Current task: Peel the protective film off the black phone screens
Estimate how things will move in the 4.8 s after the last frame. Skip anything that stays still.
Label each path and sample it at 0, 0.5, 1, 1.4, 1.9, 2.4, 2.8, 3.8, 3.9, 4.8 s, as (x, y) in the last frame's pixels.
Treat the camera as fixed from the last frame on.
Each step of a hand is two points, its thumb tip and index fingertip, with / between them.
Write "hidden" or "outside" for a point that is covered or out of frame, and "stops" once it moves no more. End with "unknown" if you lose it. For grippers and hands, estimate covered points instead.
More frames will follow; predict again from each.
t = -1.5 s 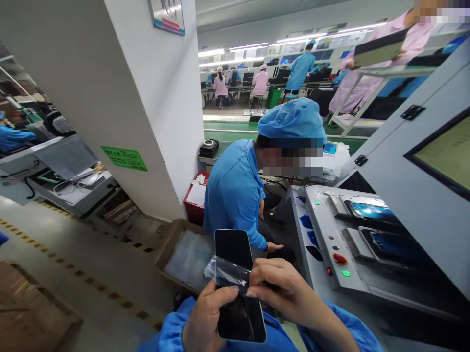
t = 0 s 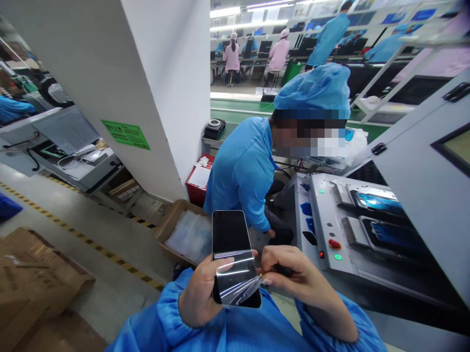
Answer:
black phone screen: (236, 259) (236, 260) (237, 260) (238, 256) (239, 252) (242, 256) (238, 288) (227, 289) (226, 290) (222, 282)
clear protective film with yellow tab: (238, 279) (241, 284) (241, 282) (242, 279) (244, 274) (249, 282) (242, 297) (229, 301) (228, 301) (221, 295)
right hand: (264, 280)/(271, 284) (269, 286)/(273, 289) (266, 282)/(272, 287) (267, 281)/(273, 284) (265, 267)/(271, 277) (262, 277)/(268, 289) (264, 301)/(271, 308) (253, 305)/(261, 313) (251, 303)/(260, 310) (239, 301)/(252, 312)

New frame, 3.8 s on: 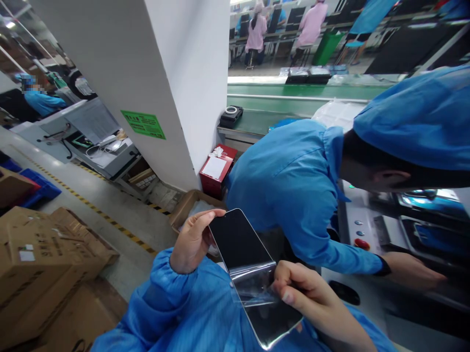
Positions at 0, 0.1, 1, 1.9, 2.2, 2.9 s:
black phone screen: (252, 275) (250, 275) (245, 267) (252, 262) (253, 265) (254, 267)
clear protective film with yellow tab: (255, 286) (253, 285) (245, 280) (257, 278) stops
left hand: (216, 210)/(222, 214) (213, 207)/(222, 213) (217, 210)/(214, 199) (208, 209)/(211, 196) (209, 209)/(213, 196) (210, 209)/(215, 197)
right hand: (280, 292)/(287, 301) (278, 290)/(285, 298) (263, 286)/(275, 299) (274, 279)/(282, 292) stops

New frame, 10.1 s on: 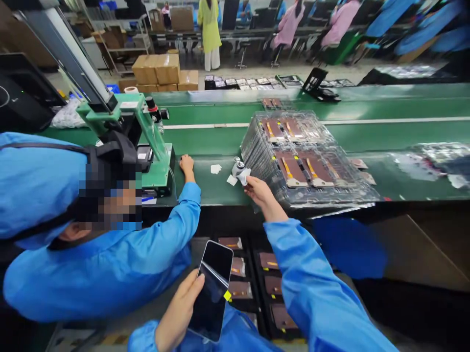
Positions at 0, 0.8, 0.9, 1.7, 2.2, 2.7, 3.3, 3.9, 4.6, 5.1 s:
small white wipe: (244, 177) outside outside outside outside outside outside outside outside outside

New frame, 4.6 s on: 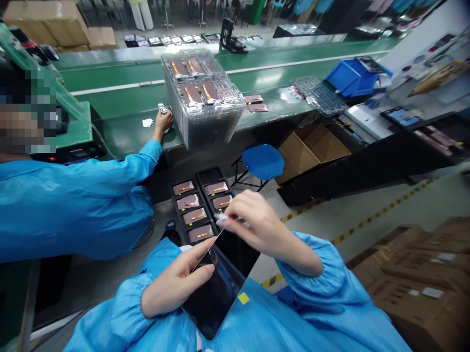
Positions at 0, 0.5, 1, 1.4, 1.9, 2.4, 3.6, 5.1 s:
black phone screen: (220, 279) (221, 280) (221, 284) (224, 283) (223, 285) (220, 287) (220, 291) (216, 287)
clear protective film with yellow tab: (218, 286) (217, 288) (217, 293) (220, 292) (221, 293) (216, 296) (218, 297) (213, 294)
small white wipe: (222, 220) (232, 205) (241, 210) (240, 219) (217, 232) (229, 224) (228, 233) (244, 223)
left hand: (217, 265)/(223, 236) (215, 267)/(222, 235) (213, 271)/(221, 237) (217, 271)/(223, 237) (218, 272)/(225, 237) (212, 274)/(220, 238) (214, 274)/(221, 237) (208, 272)/(217, 241)
right hand: (223, 219)/(228, 223) (234, 205)/(238, 211) (244, 209)/(247, 216) (242, 221)/(246, 225) (221, 230)/(227, 235) (230, 225)/(235, 228) (230, 235)/(237, 239) (246, 220)/(252, 227)

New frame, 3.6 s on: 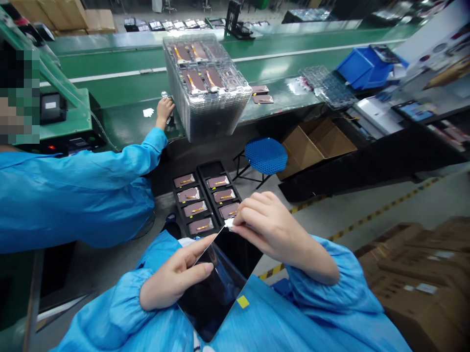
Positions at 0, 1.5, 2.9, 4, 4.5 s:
black phone screen: (220, 282) (217, 277) (202, 234) (201, 238) (199, 239)
clear protective film with yellow tab: (218, 287) (214, 285) (205, 239) (205, 242) (199, 230)
small white wipe: (230, 224) (246, 214) (223, 236) stops
left hand: (215, 264)/(223, 228) (208, 263)/(218, 232) (197, 240)/(194, 214) (198, 244)/(195, 217) (168, 226)/(197, 216)
right hand: (232, 226)/(239, 230) (249, 211)/(255, 219) (224, 232)/(226, 233) (225, 236)/(227, 238) (222, 236)/(225, 238)

